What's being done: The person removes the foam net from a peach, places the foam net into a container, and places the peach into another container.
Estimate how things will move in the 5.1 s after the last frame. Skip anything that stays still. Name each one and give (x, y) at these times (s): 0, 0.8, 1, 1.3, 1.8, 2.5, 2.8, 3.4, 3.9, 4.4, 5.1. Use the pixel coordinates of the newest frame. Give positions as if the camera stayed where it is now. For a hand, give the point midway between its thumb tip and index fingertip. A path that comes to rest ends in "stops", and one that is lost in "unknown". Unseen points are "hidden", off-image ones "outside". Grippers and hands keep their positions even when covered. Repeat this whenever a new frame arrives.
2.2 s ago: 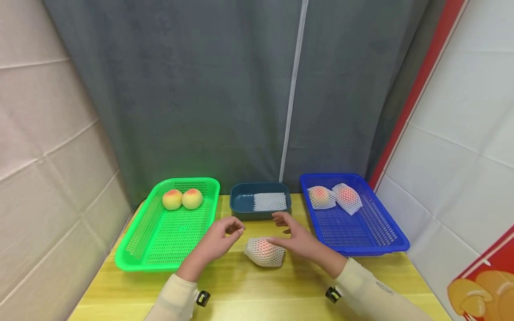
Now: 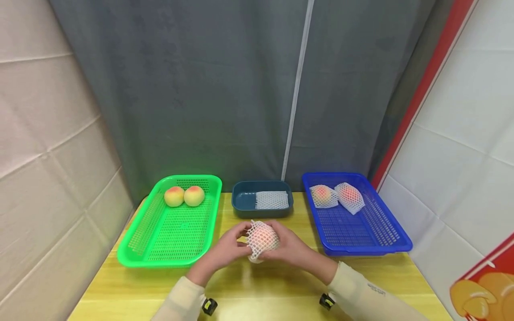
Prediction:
pale speckled peach: (263, 239) (254, 234) (249, 233) (249, 233) (245, 231) (231, 223) (230, 224) (230, 222) (231, 222) (229, 221) (227, 221)
white foam net: (262, 240) (260, 233) (260, 232) (264, 233) (266, 230) (258, 198) (255, 189) (248, 179) (246, 186) (243, 199) (245, 201)
left hand: (255, 241) (252, 236) (251, 234) (254, 233) (250, 230) (233, 221) (233, 221) (233, 220) (234, 220) (232, 220) (229, 219)
right hand: (259, 243) (258, 238) (264, 240) (268, 242) (268, 234) (266, 197) (262, 189) (255, 180) (255, 187) (246, 201) (248, 206)

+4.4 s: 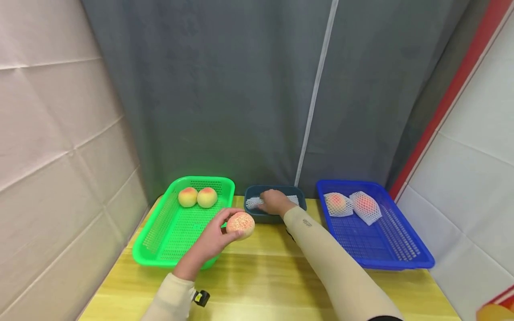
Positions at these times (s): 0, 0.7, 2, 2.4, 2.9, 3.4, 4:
pale speckled peach: (241, 225) (239, 223) (242, 230) (243, 237) (235, 236) (201, 207) (182, 197)
left hand: (243, 223) (241, 222) (246, 229) (247, 237) (238, 236) (200, 204) (178, 192)
right hand: (258, 205) (259, 209) (282, 237) (287, 248) (285, 257) (287, 259) (288, 260)

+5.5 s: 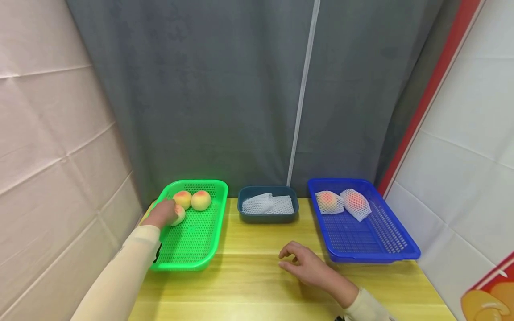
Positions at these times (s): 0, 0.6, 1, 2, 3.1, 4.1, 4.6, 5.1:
right hand: (280, 264) (279, 263) (278, 260) (280, 258) (322, 234) (347, 229) (345, 219) (352, 195)

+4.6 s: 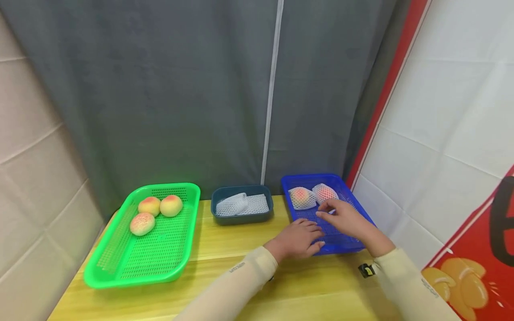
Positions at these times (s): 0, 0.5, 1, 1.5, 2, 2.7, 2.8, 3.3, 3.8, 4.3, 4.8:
reddish peach: (326, 194) (325, 195) (323, 194) (320, 195) (324, 192) (318, 186) (317, 187) (305, 199) (283, 212) (255, 234) (243, 240)
white foam net: (326, 194) (326, 197) (323, 197) (320, 196) (323, 194) (317, 188) (316, 190) (305, 201) (281, 212) (253, 234) (241, 240)
left hand: (325, 241) (324, 242) (325, 245) (326, 246) (325, 246) (324, 245) (323, 245) (278, 230) (237, 228) (220, 229) (215, 228)
right hand: (319, 214) (323, 190) (325, 191) (323, 196) (327, 193) (318, 187) (316, 188) (302, 200) (278, 216) (254, 237) (242, 243)

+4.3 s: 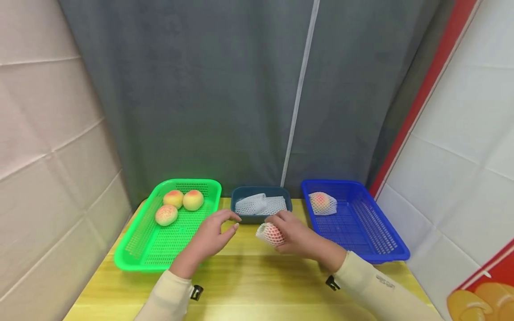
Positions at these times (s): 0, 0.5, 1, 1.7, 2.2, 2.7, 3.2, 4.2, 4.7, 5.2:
reddish peach: (273, 234) (261, 239) (256, 250) (257, 255) (261, 252) (262, 252) (263, 252) (261, 252) (264, 239) (265, 236)
white foam net: (271, 234) (259, 239) (255, 250) (254, 255) (258, 253) (262, 253) (262, 253) (259, 252) (262, 239) (264, 236)
left hand: (239, 226) (234, 225) (234, 227) (235, 229) (242, 237) (245, 242) (245, 242) (244, 242) (241, 237) (248, 239)
right hand: (272, 237) (259, 242) (255, 252) (255, 256) (259, 249) (273, 241) (267, 251) (259, 256) (262, 244) (264, 240)

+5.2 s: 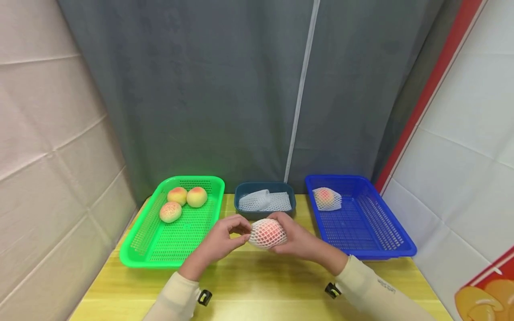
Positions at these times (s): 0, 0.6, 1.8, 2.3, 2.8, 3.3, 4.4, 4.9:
reddish peach: (268, 233) (265, 235) (255, 236) (251, 233) (252, 234) (250, 234) (238, 230) (240, 230)
white foam net: (267, 233) (265, 236) (262, 236) (264, 232) (266, 235) (266, 234) (267, 186) (268, 179)
left hand: (251, 235) (255, 238) (254, 239) (253, 236) (255, 237) (255, 237) (241, 231) (243, 230)
right hand: (268, 237) (263, 239) (261, 242) (268, 240) (269, 245) (267, 245) (274, 187) (276, 180)

